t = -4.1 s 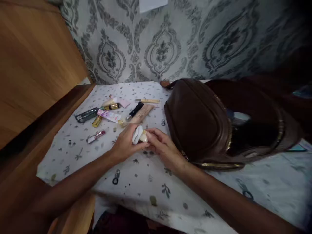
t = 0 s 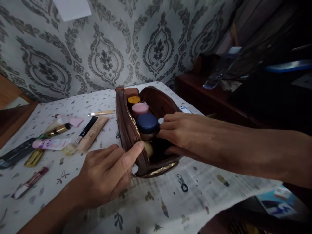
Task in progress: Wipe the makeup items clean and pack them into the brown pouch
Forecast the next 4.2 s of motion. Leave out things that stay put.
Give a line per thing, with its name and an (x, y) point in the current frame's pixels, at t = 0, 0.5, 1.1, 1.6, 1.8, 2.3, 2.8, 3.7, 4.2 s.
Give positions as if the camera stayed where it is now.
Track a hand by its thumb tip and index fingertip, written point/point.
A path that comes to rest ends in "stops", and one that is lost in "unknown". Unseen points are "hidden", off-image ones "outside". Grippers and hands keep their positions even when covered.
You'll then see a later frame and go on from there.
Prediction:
white wipe: (135, 169) (134, 170) (134, 170) (127, 145) (123, 85) hidden hidden hidden hidden
jar with navy blue lid: (147, 124) (147, 124) (147, 124) (145, 124) (146, 125) (161, 95) (157, 86) (141, 112) (129, 95)
amber jar with yellow lid: (134, 100) (134, 100) (134, 100) (134, 100) (134, 100) (138, 98) (135, 91) (131, 78) (128, 74)
left hand: (127, 161)/(144, 143) (128, 162)/(144, 143) (128, 162)/(143, 142) (123, 136)/(128, 137) (130, 86)/(125, 92) (131, 105)/(139, 101) (132, 98)/(137, 94) (130, 87)/(126, 77) (123, 82)/(123, 75)
right hand: (161, 151)/(163, 147) (161, 149)/(164, 144) (160, 152)/(165, 148) (148, 133)/(142, 120) (147, 133)/(137, 120) (160, 99)/(153, 88) (157, 90)/(152, 78) (142, 116)/(138, 108) (126, 99)/(125, 89)

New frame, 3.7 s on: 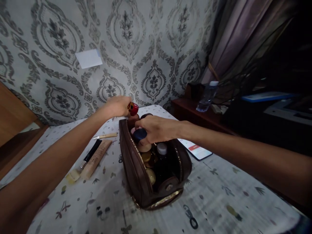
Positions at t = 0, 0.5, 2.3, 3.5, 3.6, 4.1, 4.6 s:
white wipe: hidden hidden hidden hidden hidden (118, 137) (118, 176)
jar with navy blue lid: (142, 138) (131, 123) (136, 124) stops
amber jar with yellow lid: (133, 109) (130, 105) (131, 110) (152, 152) (152, 151) (147, 150) (147, 150)
left hand: (132, 116)/(129, 108) (127, 112)/(126, 106) (129, 116)/(127, 110) (148, 159)/(150, 149) (146, 158)/(148, 149) (131, 128)/(137, 126) (120, 160)/(134, 145)
right hand: (143, 143)/(139, 135) (129, 126)/(128, 117) (134, 148)/(131, 145) (160, 133)/(167, 137) (161, 133)/(167, 137) (151, 139)/(154, 144) (180, 151)/(172, 154)

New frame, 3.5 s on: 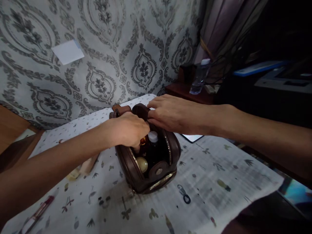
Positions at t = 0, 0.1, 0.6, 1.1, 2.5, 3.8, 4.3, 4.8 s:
white wipe: hidden hidden (104, 132) (107, 169) (83, 213) (82, 215) (83, 216) (46, 177)
left hand: (139, 148)/(140, 139) (137, 148)/(138, 139) (115, 121)/(123, 118) (109, 153)/(121, 138) (84, 200)/(90, 200) (83, 201)/(90, 202) (87, 217)/(91, 195) (50, 170)/(56, 167)
right hand: (148, 122)/(156, 125) (148, 122)/(156, 124) (137, 129)/(141, 133) (163, 137)/(158, 141) (153, 165)/(151, 163) (151, 161)/(151, 160) outside (82, 198)/(86, 202)

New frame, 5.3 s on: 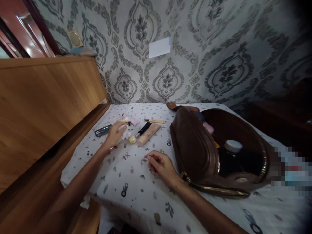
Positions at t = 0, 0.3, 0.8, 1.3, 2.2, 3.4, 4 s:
white wipe: (124, 133) (136, 142) (152, 155) (146, 157) stops
small jar with pale gold lid: (132, 139) (134, 142) (140, 148) (146, 154) (148, 157) (145, 157) (146, 158)
left hand: (126, 127)/(127, 126) (137, 144)/(140, 140) (154, 154)/(158, 145) (152, 147)/(152, 147) (154, 159)/(156, 149) (151, 153)/(150, 152) (153, 154)/(153, 155)
right hand: (145, 155)/(146, 161) (144, 157)/(146, 161) (160, 150)/(152, 153) (158, 158)/(148, 157) (164, 152)/(153, 155) (161, 157)/(150, 158) (148, 166)/(149, 155)

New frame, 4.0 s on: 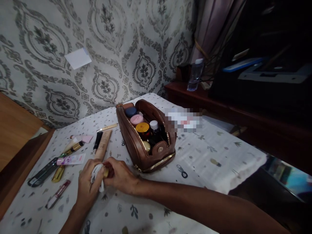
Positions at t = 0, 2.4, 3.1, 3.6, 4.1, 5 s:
white wipe: (97, 174) (99, 176) (98, 180) stops
small jar with pale gold lid: (106, 172) hidden (146, 143) (145, 140) (153, 135) (151, 136)
left hand: (102, 167)/(104, 167) (99, 161)/(104, 177) (99, 164)/(105, 180) (99, 164)/(105, 181) (100, 165)/(106, 181) (101, 165)/(106, 181)

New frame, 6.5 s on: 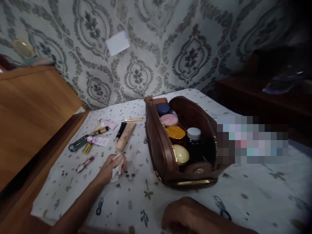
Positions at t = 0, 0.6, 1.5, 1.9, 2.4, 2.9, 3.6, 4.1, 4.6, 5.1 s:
white wipe: (117, 170) (100, 144) (78, 159) (89, 168) (113, 167) hidden hidden hidden (94, 182) (84, 186)
dark green spray bottle: (79, 143) (79, 143) (89, 154) (99, 173) (94, 175) (101, 174) (100, 177) (96, 181) (100, 181) (98, 183)
left hand: (123, 155)/(123, 169) (102, 141)/(104, 148) (84, 163)/(87, 149) (91, 169)/(94, 155) (111, 167)/(111, 161) (101, 165)/(99, 170) (87, 172)/(92, 174) (114, 175)/(110, 171) (105, 191)/(97, 175) (95, 195)/(85, 185)

